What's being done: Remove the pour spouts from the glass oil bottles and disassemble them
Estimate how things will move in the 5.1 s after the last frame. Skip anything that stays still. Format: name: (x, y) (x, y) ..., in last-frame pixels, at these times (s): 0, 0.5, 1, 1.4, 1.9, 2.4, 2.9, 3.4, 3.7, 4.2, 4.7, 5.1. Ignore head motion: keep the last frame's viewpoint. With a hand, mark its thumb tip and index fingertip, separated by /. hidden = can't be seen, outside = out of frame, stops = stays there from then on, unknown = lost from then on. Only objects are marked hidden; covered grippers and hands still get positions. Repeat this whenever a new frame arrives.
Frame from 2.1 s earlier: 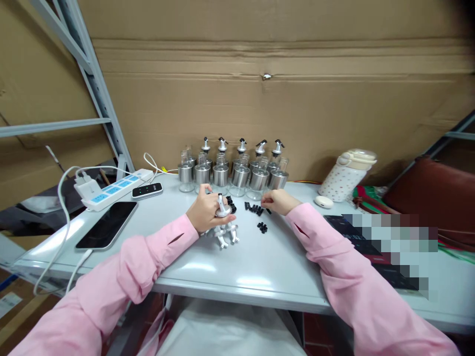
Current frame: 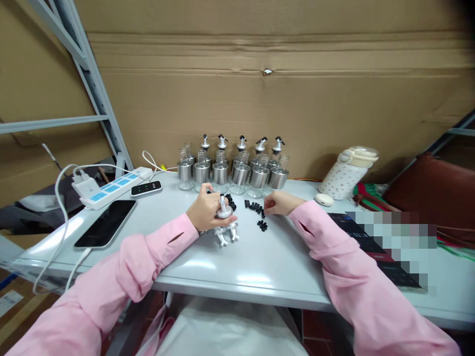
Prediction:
silver pour spout body: (224, 208) (224, 208) (224, 209) (225, 209) (224, 209) (225, 209) (225, 209) (225, 209) (225, 209) (227, 210) (229, 209) (231, 199)
left hand: (237, 215)/(225, 214) (237, 216)/(225, 214) (238, 217)/(225, 214) (237, 217)/(225, 214) (237, 217)/(225, 214) (237, 217)/(224, 213) (237, 217)/(225, 214) (237, 217)/(224, 213) (237, 218)/(224, 214) (235, 225)/(227, 219) (236, 219)/(227, 218) (237, 206)/(228, 200)
right hand: (265, 212)/(266, 212) (262, 208)/(263, 208) (257, 211)/(256, 209) (252, 209)/(254, 208) (250, 207)/(251, 208) (247, 206)/(246, 207) (258, 215)/(256, 209) (243, 207)/(245, 207) (245, 208)/(245, 208) (236, 195)/(227, 190) (231, 201)/(222, 199) (241, 192)/(235, 194)

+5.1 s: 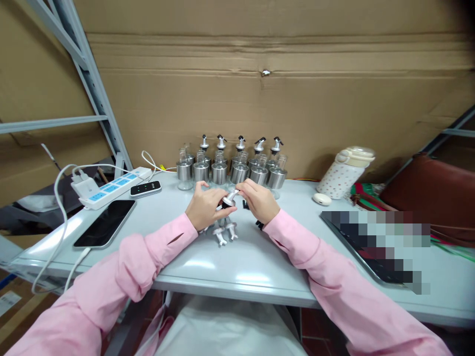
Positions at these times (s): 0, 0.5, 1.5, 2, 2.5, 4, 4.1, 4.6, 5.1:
right hand: (240, 192)/(234, 194) (243, 191)/(240, 197) (258, 222)/(263, 219) (259, 222)/(261, 219) (267, 227)/(255, 221) (262, 239)/(254, 225) (261, 238)/(254, 225) (266, 228)/(256, 218) (268, 226)/(256, 220)

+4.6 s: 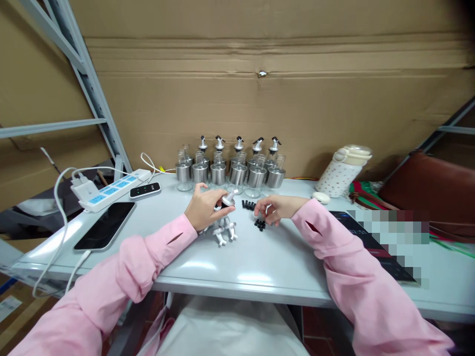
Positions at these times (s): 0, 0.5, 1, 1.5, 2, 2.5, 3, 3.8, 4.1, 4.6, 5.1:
silver pour spout body: (229, 199) (229, 199) (229, 198) (230, 198) (225, 190) (232, 190) (236, 200) (229, 189) (220, 188) (216, 188) (207, 193)
black spout stopper: (223, 204) (223, 204) (223, 203) (225, 202) (227, 201) (241, 191) (244, 201) (235, 189) (226, 188) (225, 188) (238, 180)
left hand: (235, 207)/(228, 198) (235, 207)/(228, 198) (236, 207)/(228, 198) (234, 207)/(227, 202) (221, 198)/(224, 201) (229, 203)/(229, 200) (232, 205)/(227, 198) (225, 183)/(216, 200) (222, 175)/(207, 192) (215, 179)/(203, 191) (205, 189)/(202, 197)
right hand: (265, 227)/(256, 218) (267, 225)/(255, 219) (267, 221)/(256, 216) (237, 197)/(236, 191) (228, 210)/(232, 202) (241, 196)/(241, 192) (240, 189)/(250, 210) (235, 177)/(235, 200) (229, 185)/(229, 194) (225, 190)/(225, 186) (243, 182)/(233, 174)

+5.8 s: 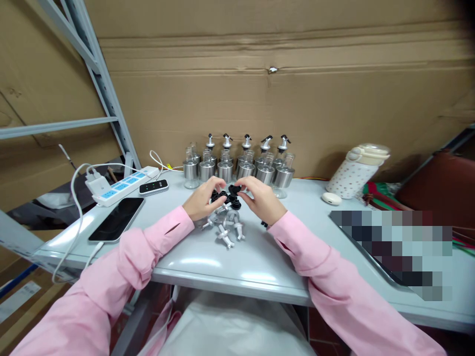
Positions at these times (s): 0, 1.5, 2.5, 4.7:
left hand: (226, 198)/(227, 191) (210, 189)/(212, 192) (208, 189)/(217, 185) (213, 187)/(216, 188)

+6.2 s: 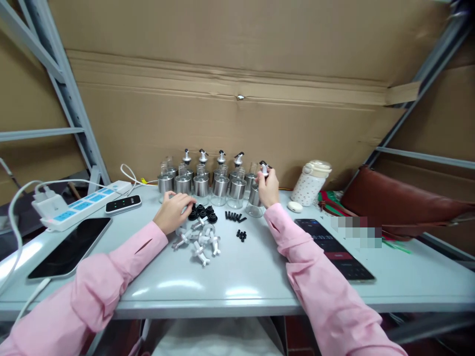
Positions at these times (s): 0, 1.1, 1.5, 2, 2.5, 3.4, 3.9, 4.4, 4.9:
glass oil bottle with steel sleeve: (256, 195) hidden hidden hidden hidden (250, 179) stops
silver pour spout with black stopper: (264, 169) (273, 173) (272, 175) (269, 176) (237, 176) (207, 218) (206, 224) (205, 229) (207, 232)
black spout lever: (265, 164) (278, 168) (276, 168) (274, 171) hidden hidden (210, 215) (210, 218) (211, 222)
left hand: (192, 204)/(195, 205) (191, 205)/(196, 207) (192, 205)/(196, 207) (192, 205)/(196, 208) (204, 208)/(204, 198) (219, 232)/(211, 218) (217, 230)/(203, 233) (215, 230)/(204, 230) (216, 235)/(202, 239)
right hand: (259, 173)/(260, 171) (260, 183)/(270, 170) (261, 184)/(269, 174) (261, 180)/(266, 176) (233, 189)/(238, 182) (209, 217)/(211, 209) (202, 229)/(213, 214) (201, 234)/(214, 216) (203, 234)/(217, 220)

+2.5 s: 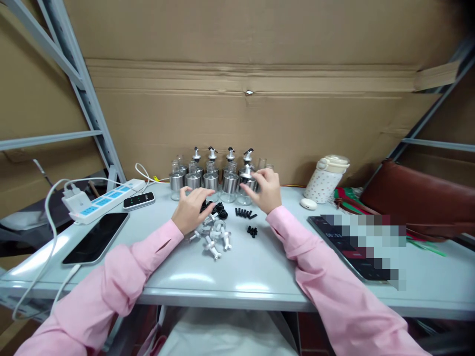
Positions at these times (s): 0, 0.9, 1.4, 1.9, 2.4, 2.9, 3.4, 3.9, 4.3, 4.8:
silver pour spout with black stopper: (247, 172) (219, 212) (218, 218) (216, 223) (219, 226) (214, 220) stops
black spout lever: hidden hidden (220, 210) (221, 214) (221, 218) (234, 212) (253, 216) (254, 216) (251, 214) (256, 215)
left hand: (214, 204)/(214, 194) (230, 227)/(221, 213) (227, 225)/(214, 228) (226, 225)/(214, 225) (227, 230)/(213, 233) (221, 217)/(213, 219) stops
right hand: (242, 185)/(248, 178) (219, 212)/(221, 204) (213, 224)/(223, 210) (212, 228)/(225, 212) (214, 228)/(227, 216) (235, 202)/(235, 213) (245, 197)/(248, 197) (254, 210)/(252, 213) (256, 211)/(248, 207) (256, 214)/(254, 211)

